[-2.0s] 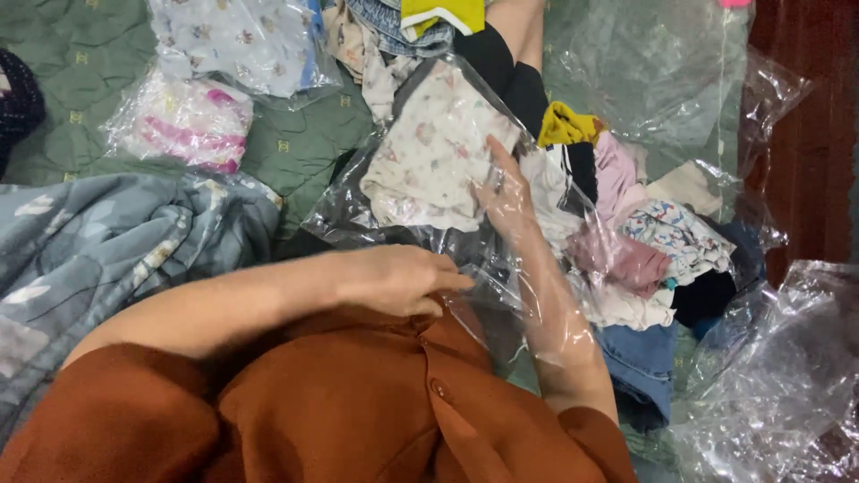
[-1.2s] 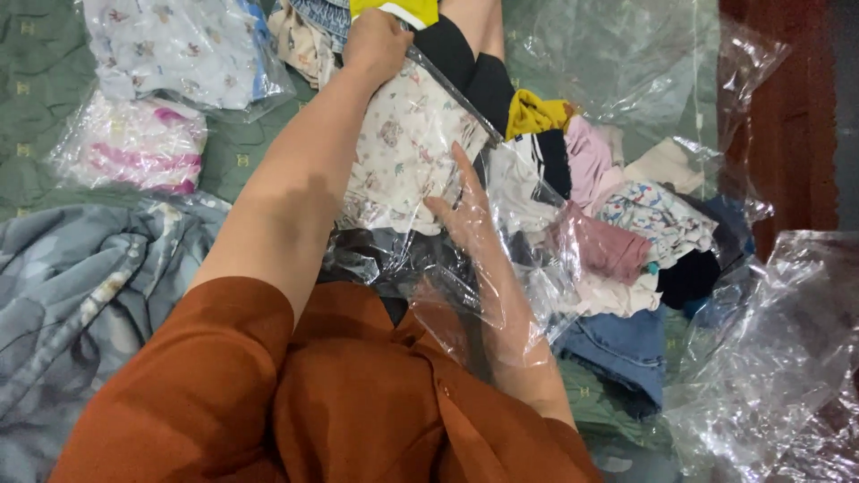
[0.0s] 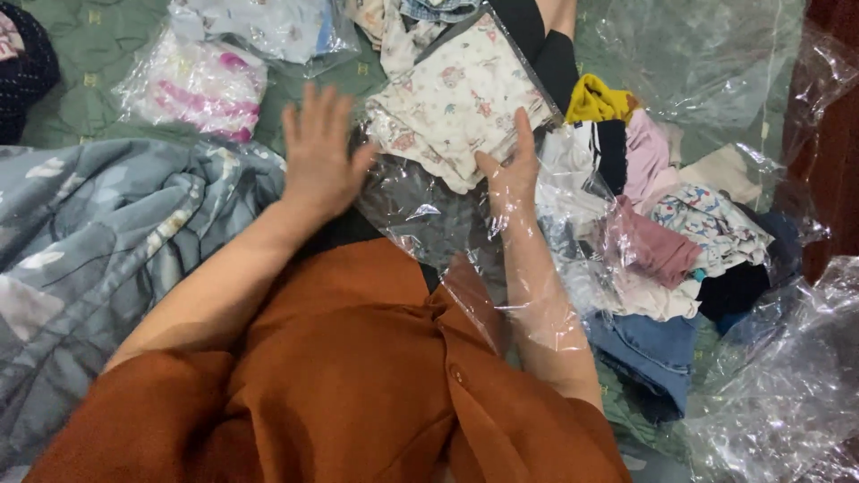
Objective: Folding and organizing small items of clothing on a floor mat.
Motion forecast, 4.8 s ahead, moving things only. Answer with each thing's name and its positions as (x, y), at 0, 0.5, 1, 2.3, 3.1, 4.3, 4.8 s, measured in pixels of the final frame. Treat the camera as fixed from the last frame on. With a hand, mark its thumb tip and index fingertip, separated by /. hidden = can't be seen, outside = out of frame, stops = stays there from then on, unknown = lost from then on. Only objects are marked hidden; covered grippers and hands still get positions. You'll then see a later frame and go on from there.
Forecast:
white patterned folded garment: (456, 101) (447, 88) (447, 84) (450, 92) (447, 80) (462, 112) (454, 108)
clear plastic bag: (476, 181) (461, 173) (458, 170) (470, 173) (455, 164) (486, 174) (479, 172)
left hand: (378, 147)/(352, 98) (326, 118)/(330, 115) (318, 113)/(322, 111) (376, 96)/(371, 78) (466, 193)/(474, 131) (448, 216)/(458, 148) (445, 215)/(454, 147)
right hand: (481, 163)/(520, 114) (463, 166)/(459, 140) (459, 165)/(434, 139) (459, 170)/(433, 140) (435, 184)/(429, 146) (519, 155)/(500, 118) (527, 165)/(511, 129)

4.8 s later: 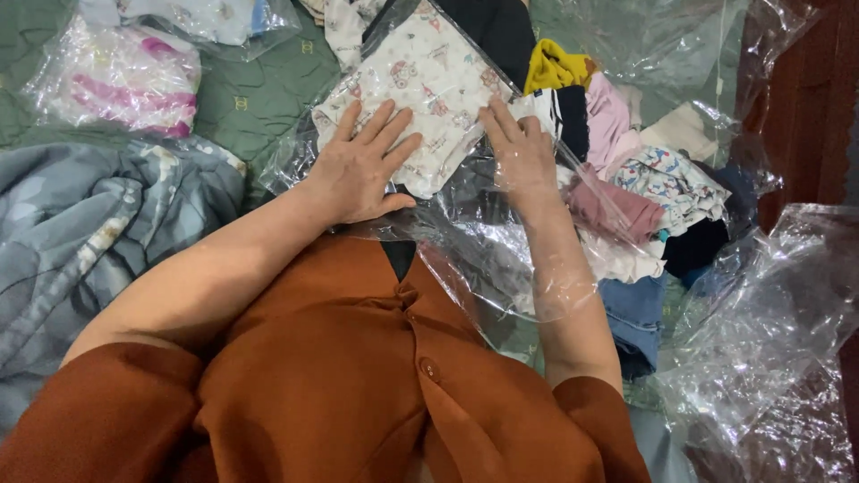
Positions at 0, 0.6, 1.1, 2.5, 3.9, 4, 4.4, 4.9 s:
white patterned folded garment: (419, 91) (416, 90) (406, 76) (397, 76) (414, 53) (405, 43) (408, 33) (418, 53)
clear plastic bag: (450, 158) (455, 158) (446, 152) (450, 163) (445, 102) (450, 93) (472, 89) (483, 110)
left hand: (415, 206)/(420, 133) (417, 210)/(419, 137) (438, 239)/(456, 162) (481, 133)/(482, 78) (331, 45)/(318, 64) (330, 43)/(321, 52) (322, 120)/(322, 69) (336, 131)/(331, 76)
right hand: (499, 147)/(480, 110) (501, 151)/(481, 105) (444, 174)/(439, 131) (705, 200)/(709, 192) (572, 3)/outside unknown

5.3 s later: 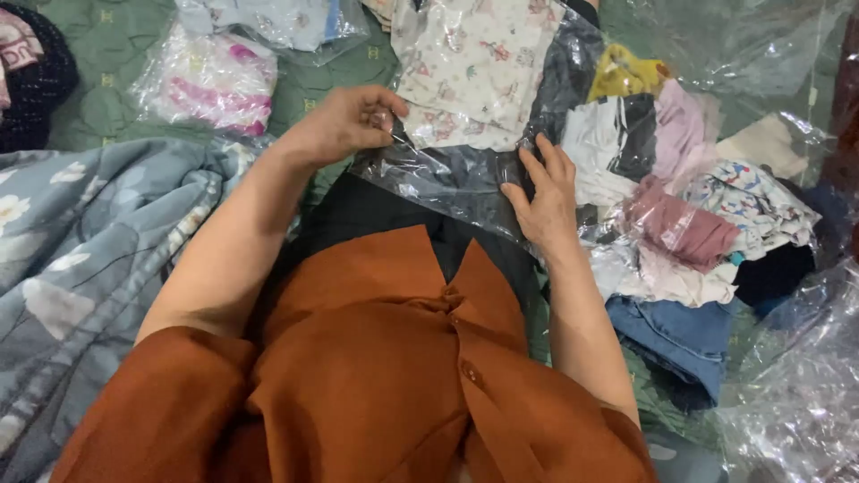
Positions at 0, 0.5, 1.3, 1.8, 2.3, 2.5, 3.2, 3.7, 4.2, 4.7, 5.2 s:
white patterned folded garment: (472, 70) (473, 59) (473, 97) (468, 101) (439, 90) (440, 86) (433, 86) (449, 64) (447, 85) (450, 108) (463, 122)
clear plastic bag: (530, 121) (536, 106) (557, 122) (570, 137) (530, 118) (534, 119) (524, 114) (560, 76) (537, 103) (515, 118) (506, 94)
left hand: (384, 140)/(403, 116) (401, 103)/(411, 88) (400, 166)/(386, 161) (390, 174)/(379, 168) (379, 163)/(375, 160) (375, 159)/(375, 156) (372, 148)/(395, 142) (367, 125)/(390, 110) (391, 166)/(399, 156) (407, 131)/(415, 96) (420, 70)/(401, 62)
right hand: (506, 187)/(521, 152) (533, 157)/(534, 155) (534, 187)/(542, 192) (503, 194)/(530, 166) (650, 174)/(691, 163) (719, 189)/(749, 171) (689, 144)/(703, 132) (788, 114)/(831, 89) (676, 165)/(704, 141) (427, 218)/(445, 161) (492, 225)/(493, 226)

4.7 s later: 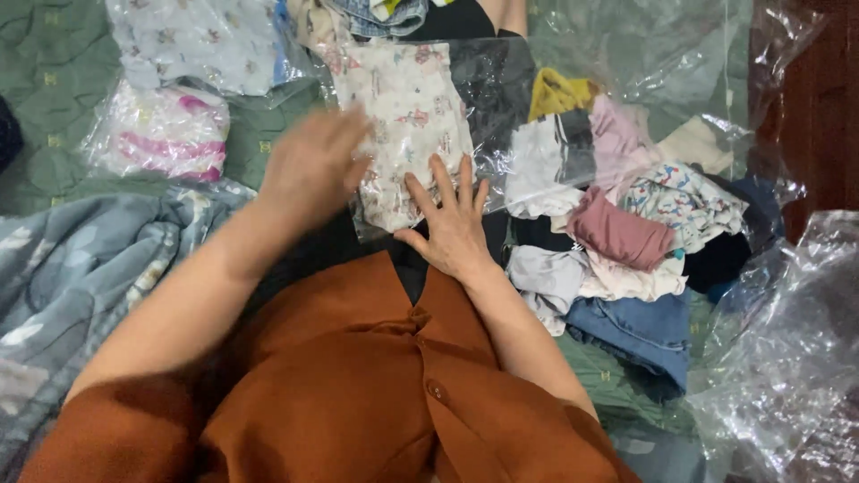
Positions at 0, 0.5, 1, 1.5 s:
white patterned folded garment: (407, 127) (421, 140) (414, 180) (409, 190)
clear plastic bag: (470, 131) (458, 111) (437, 131) (433, 137)
left hand: (364, 155)/(366, 122) (375, 94)/(356, 88) (388, 94)/(366, 110) (379, 122)/(376, 131)
right hand: (397, 235)/(407, 178) (458, 237)/(458, 237) (494, 211)/(537, 183) (478, 213)/(500, 175)

